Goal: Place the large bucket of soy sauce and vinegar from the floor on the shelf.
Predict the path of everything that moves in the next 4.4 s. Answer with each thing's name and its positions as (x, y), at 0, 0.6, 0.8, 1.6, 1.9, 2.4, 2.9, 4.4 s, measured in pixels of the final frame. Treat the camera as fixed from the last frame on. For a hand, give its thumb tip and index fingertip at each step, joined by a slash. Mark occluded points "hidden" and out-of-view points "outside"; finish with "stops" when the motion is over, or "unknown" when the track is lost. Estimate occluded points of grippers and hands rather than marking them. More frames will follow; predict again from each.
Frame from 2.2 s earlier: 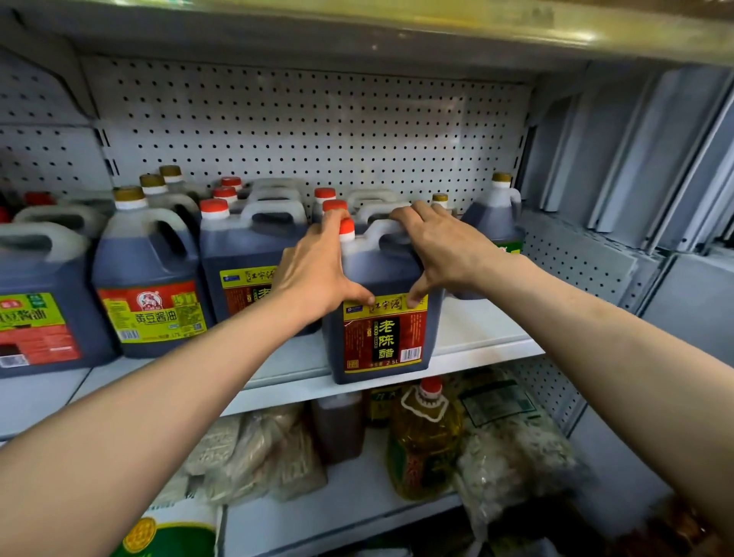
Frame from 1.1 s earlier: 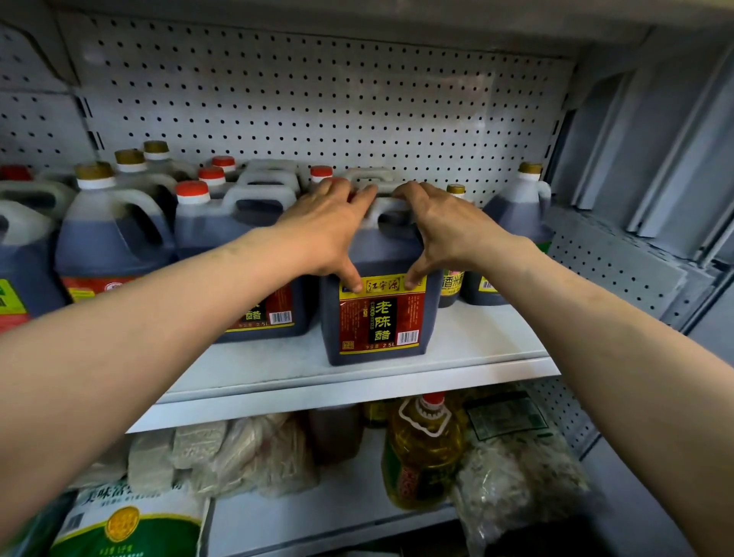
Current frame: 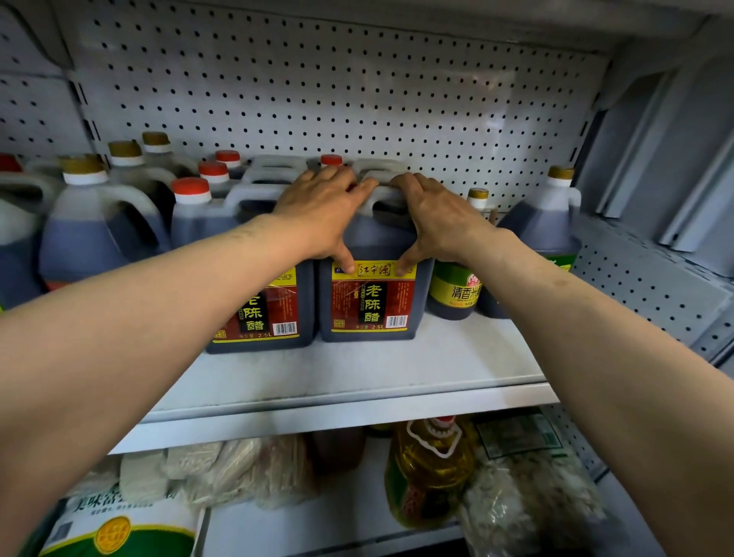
left hand: (352, 273)/(369, 176) (331, 254)/(332, 141) (266, 269)/(262, 167) outside outside outside outside outside
right hand: (398, 275)/(396, 187) (396, 268)/(418, 159) (373, 289)/(389, 192) outside outside outside outside outside

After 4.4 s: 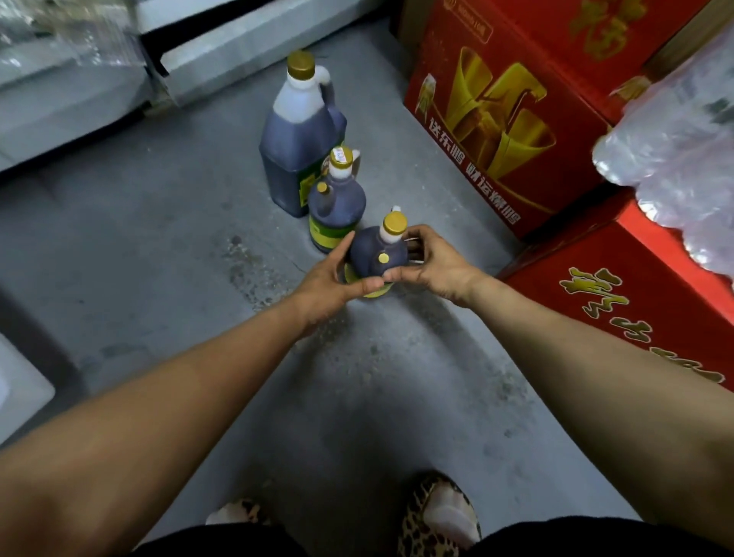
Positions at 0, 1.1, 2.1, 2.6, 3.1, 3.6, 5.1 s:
small spouted rice vinegar bottle: (376, 256) (414, 246) (416, 209) (401, 200) outside hidden hidden
small spouted rice vinegar bottle: (336, 207) (336, 207) (338, 212) (347, 241) (351, 196) hidden hidden
left hand: (382, 282)/(360, 231) (326, 204)/(304, 211) (352, 201)/(326, 197) (343, 206)/(360, 212) (396, 93)/(380, 200) unknown
right hand: (383, 278)/(398, 239) (411, 275)/(402, 263) (416, 251)/(406, 246) (413, 260)/(399, 253) (507, 210)/(460, 233) unknown

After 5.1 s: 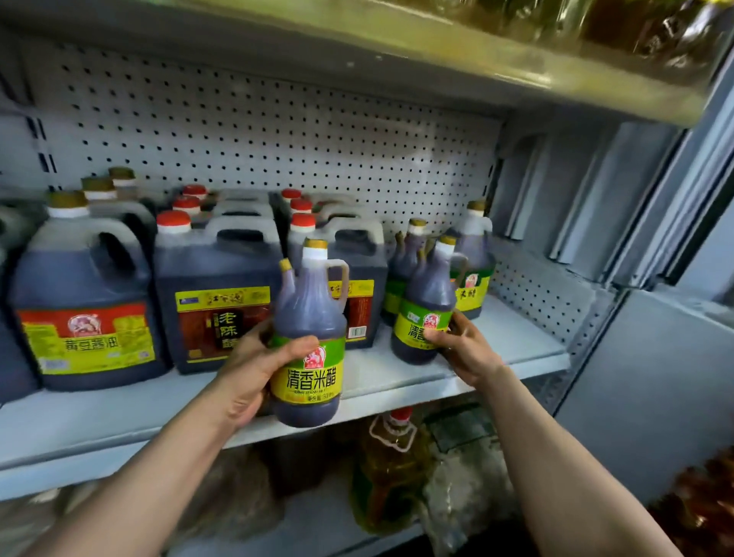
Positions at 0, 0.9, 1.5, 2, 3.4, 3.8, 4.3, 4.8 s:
small spouted rice vinegar bottle: (425, 308) (423, 294) (428, 268) (428, 268) hidden hidden hidden hidden
small spouted rice vinegar bottle: (307, 345) (380, 327) (448, 326) (443, 316) (428, 298) (420, 289) (416, 286) (414, 285)
left hand: (314, 349)/(306, 316) (389, 338)/(357, 306) (467, 345)/(430, 306) (461, 335)/(420, 290) (431, 269)/(433, 231) (424, 261)/(422, 223) (419, 260)/(416, 222) (421, 257)/(418, 214)
right hand: (424, 337)/(425, 312) (418, 327)/(415, 301) (450, 357)/(438, 322) (442, 350)/(438, 318) (425, 325)/(422, 302) (415, 314)/(412, 295) stops

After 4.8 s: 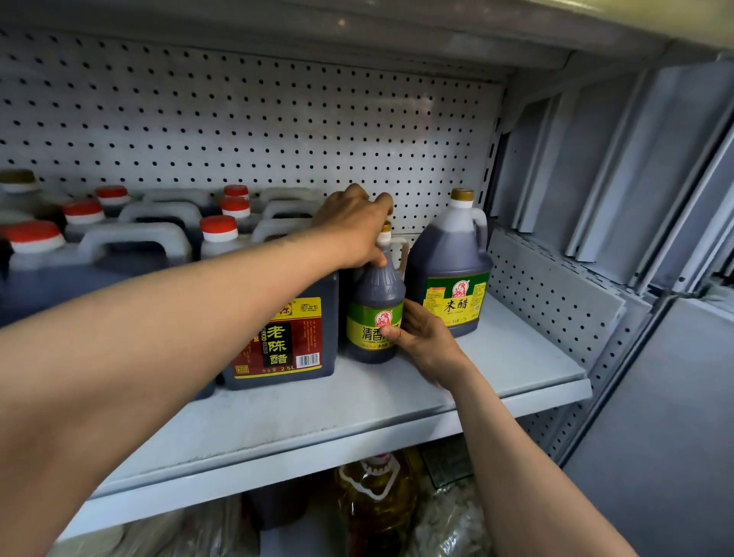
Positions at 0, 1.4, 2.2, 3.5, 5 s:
large gold-capped rice vinegar jug: hidden outside outside outside (239, 456)
left hand: (388, 264)/(384, 208) outside outside outside (229, 453)/(239, 346)
right hand: (382, 333)/(388, 307) outside outside outside (350, 337)/(337, 414)

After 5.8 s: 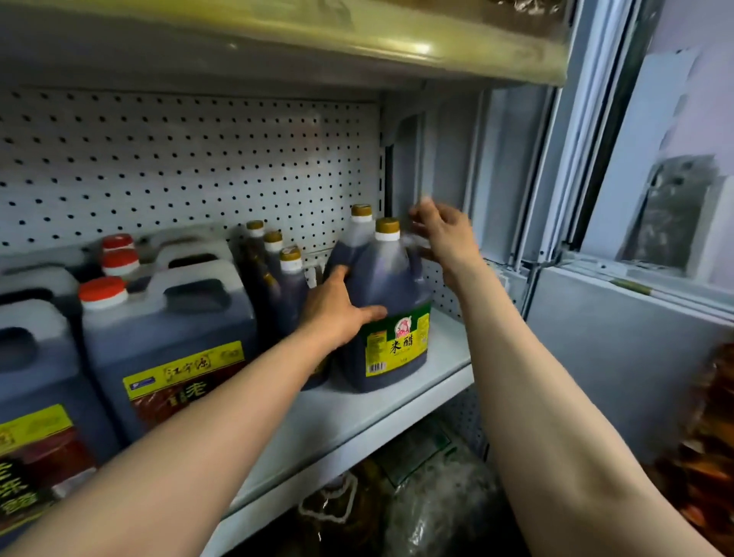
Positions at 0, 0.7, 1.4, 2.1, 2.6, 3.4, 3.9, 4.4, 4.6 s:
small spouted rice vinegar bottle: (298, 312) (298, 312) (298, 312) (298, 312) (298, 312) (298, 312) (298, 312) (298, 312) (300, 328)
large gold-capped rice vinegar jug: (388, 310) (388, 310) (383, 306) (388, 308) (381, 303) (360, 289) stops
left hand: (388, 312)/(351, 272) (380, 310)/(353, 261) (367, 303)/(346, 250) (396, 278)/(386, 218) (388, 272)/(374, 215) (362, 264)/(346, 211) (364, 263)/(347, 210) (329, 276)/(319, 244) (310, 289)/(308, 263)
right hand: (422, 196)/(409, 213) (405, 328)/(398, 286) (398, 317)/(397, 277) (403, 347)/(397, 310) (393, 336)/(389, 300) (371, 322)/(367, 289) (372, 317)/(367, 296) (371, 319)/(371, 300) (369, 318)/(371, 301)

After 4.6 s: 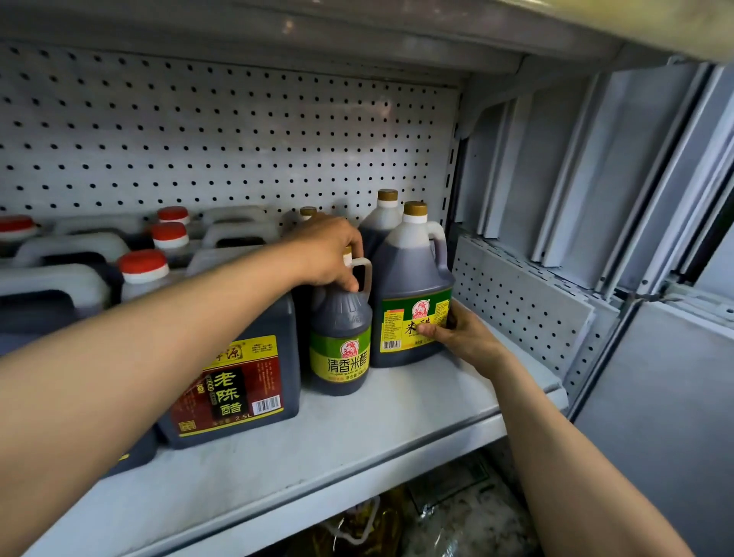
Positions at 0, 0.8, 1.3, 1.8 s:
left hand: (358, 288)/(359, 260) (418, 261)/(390, 237) stops
right hand: (418, 329)/(422, 309) (425, 306)/(424, 292) (428, 307)/(427, 295) (427, 310)/(428, 296)

